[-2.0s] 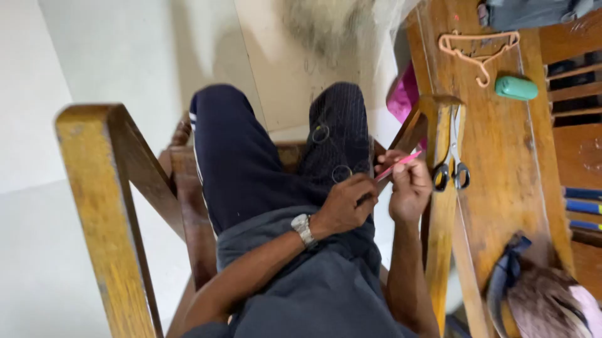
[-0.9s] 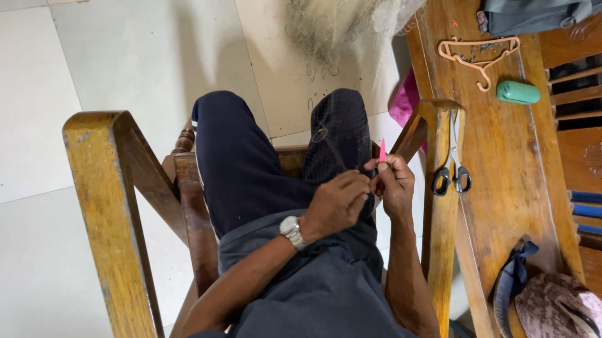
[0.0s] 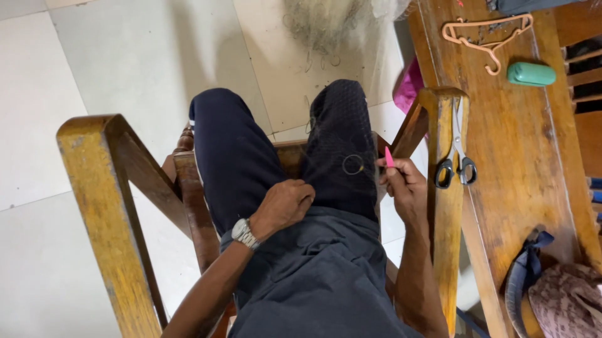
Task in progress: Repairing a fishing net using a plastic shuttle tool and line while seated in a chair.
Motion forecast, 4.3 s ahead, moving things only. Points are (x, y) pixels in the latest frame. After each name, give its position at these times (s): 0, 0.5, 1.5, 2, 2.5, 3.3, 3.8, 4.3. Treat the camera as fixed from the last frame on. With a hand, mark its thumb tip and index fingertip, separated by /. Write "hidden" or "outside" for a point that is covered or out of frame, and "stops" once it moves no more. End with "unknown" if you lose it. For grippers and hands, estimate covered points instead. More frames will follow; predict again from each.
pink plastic netting shuttle: (389, 161) (396, 159) (328, 190) (343, 199) (337, 195) (314, 188) (310, 191) (307, 193)
translucent fishing net with metal rings: (346, 131) (348, 133) (334, 135) (332, 138) (337, 137) (304, 133) (290, 129) (282, 127)
left hand: (310, 197)/(311, 197) (321, 194)/(314, 195) (292, 218)/(284, 218) (287, 183)/(293, 177) (268, 132)/(271, 127) (221, 167)/(227, 167) (204, 164)/(211, 162) (202, 128)/(211, 122)
right hand: (390, 168)/(383, 165) (394, 166)/(388, 164) (335, 192)/(336, 192) (351, 203)/(355, 205) (344, 199)/(345, 200) (321, 190)/(321, 191) (315, 196)/(313, 196) (310, 196)/(309, 196)

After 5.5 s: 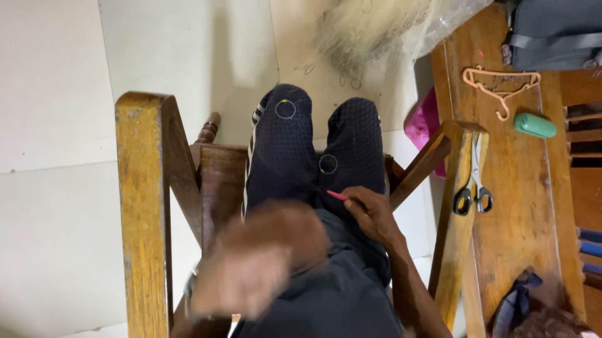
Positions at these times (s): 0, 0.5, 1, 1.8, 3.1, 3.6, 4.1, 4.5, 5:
pink plastic netting shuttle: (341, 197) (348, 198) (353, 198) (358, 191) (323, 189) (323, 191) (323, 191) (323, 193) (318, 194)
translucent fishing net with metal rings: (343, 133) (349, 130) (354, 128) (354, 126) (362, 122) (362, 122) (360, 122) stops
left hand: (313, 170)/(323, 155) (305, 158)/(309, 149) (339, 138)/(346, 137) (346, 147)/(345, 153) (358, 141)/(354, 132) (357, 141)/(352, 132) (353, 141)/(346, 132) (352, 147)/(345, 135) (350, 160)/(347, 143)
right hand: (347, 203)/(343, 201) (351, 200)/(348, 196) (354, 199)/(352, 194) (359, 195)/(356, 190) (327, 188)/(324, 187) (327, 190)/(324, 188) (326, 190)/(323, 187) (327, 192)/(324, 189) (323, 195)/(319, 191)

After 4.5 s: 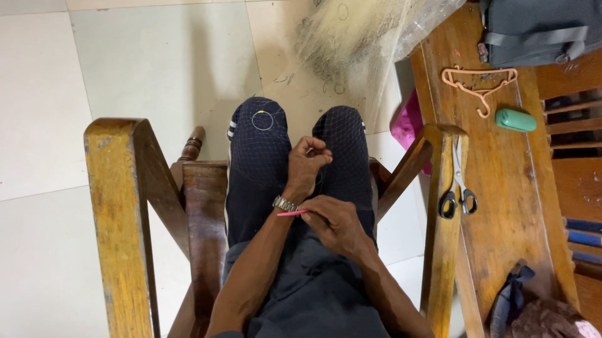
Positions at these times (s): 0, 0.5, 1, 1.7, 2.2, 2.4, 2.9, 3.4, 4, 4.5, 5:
pink plastic netting shuttle: (298, 213) (293, 215) (338, 148) (344, 144) (329, 142) (326, 149) (313, 143) (276, 174) (253, 187) (244, 192) (236, 179)
translucent fishing net with metal rings: (336, 134) (334, 137) (321, 133) (322, 128) (319, 127) (317, 126) (316, 124) (322, 127) (329, 129) stops
left hand: (330, 158)/(322, 147) (329, 172)/(325, 156) (330, 173)/(327, 170) (332, 175)/(332, 176) (331, 176)/(331, 176) (332, 175)/(330, 176) (335, 175)/(332, 177) (326, 171)/(325, 169) (292, 165)/(292, 158) (317, 161)/(312, 155) (298, 155)/(316, 153)
right hand: (302, 212)/(299, 209) (298, 216)/(294, 212) (346, 153)/(340, 151) (355, 142)/(358, 144) (340, 140)/(344, 142) (335, 148)/(334, 147) (324, 142)/(316, 138) (286, 160)/(287, 167) (318, 173)/(316, 154) (317, 166)/(314, 157) (292, 160)/(291, 157)

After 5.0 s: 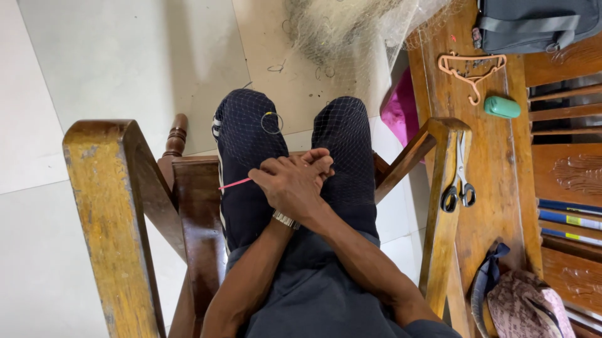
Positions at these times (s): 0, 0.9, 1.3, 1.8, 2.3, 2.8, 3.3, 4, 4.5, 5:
pink plastic netting shuttle: (242, 181) (329, 119) (342, 202) (350, 202) (350, 202) (362, 205) (343, 211) (265, 188) (271, 184) (263, 191)
left hand: (306, 153)/(323, 149) (328, 154)/(327, 153) (325, 153)/(326, 155) (331, 155)/(333, 157) (327, 154)/(329, 155) (329, 156)/(330, 156) (329, 156)/(330, 156) (324, 158)/(326, 157) (323, 156)/(321, 147) (321, 151)/(317, 147)
right hand: (301, 159)/(299, 156) (331, 136)/(337, 129) (349, 214)/(345, 194) (356, 217)/(345, 210) (353, 214)/(346, 217) (360, 213)/(362, 198) (347, 224)/(339, 220) (303, 196)/(301, 189) (283, 193)/(285, 188) (281, 199)/(277, 190)

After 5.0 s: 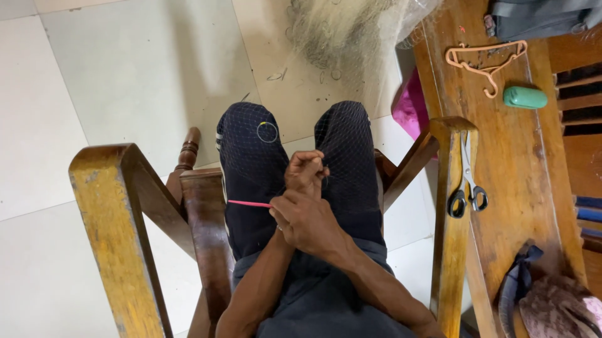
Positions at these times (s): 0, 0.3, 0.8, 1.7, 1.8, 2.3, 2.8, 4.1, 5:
pink plastic netting shuttle: (256, 204) (256, 205) (260, 204) (256, 199) (255, 200) (319, 203) (336, 194) (366, 197) (359, 187)
translucent fishing net with metal rings: (339, 131) (337, 131) (333, 133) (335, 135) (336, 135) (331, 135) (333, 136) (340, 143) (335, 142)
left hand: (320, 159)/(315, 156) (319, 161)/(314, 157) (319, 164)/(311, 158) (308, 174)/(325, 166) (296, 181)/(323, 167) (314, 162)/(313, 160) (319, 160)/(316, 159) (330, 166)/(326, 166) (326, 161)/(321, 161)
right hand: (273, 211)/(270, 202) (272, 214)/(269, 205) (271, 212)/(273, 208) (269, 208)/(271, 200) (268, 209)/(272, 201) (324, 216)/(320, 201) (340, 208)/(339, 198) (360, 201)/(362, 212) (361, 202)/(355, 193)

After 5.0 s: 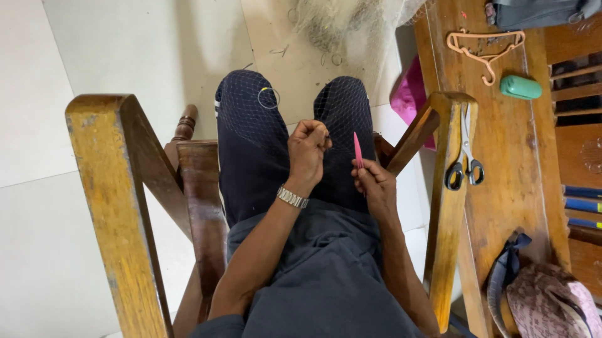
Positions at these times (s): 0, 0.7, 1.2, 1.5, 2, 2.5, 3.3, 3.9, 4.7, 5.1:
pink plastic netting shuttle: (358, 156) (354, 155) (352, 150) (354, 153) (360, 159) (360, 156) (370, 142) stops
right hand: (359, 170)/(354, 162) (356, 172)/(351, 162) (357, 167)/(354, 153) (355, 172)/(349, 161) (362, 175)/(358, 165) (362, 169)/(362, 159) (365, 155)/(367, 149) (371, 143)/(368, 136) (369, 155)/(372, 134) (367, 153)/(368, 138)

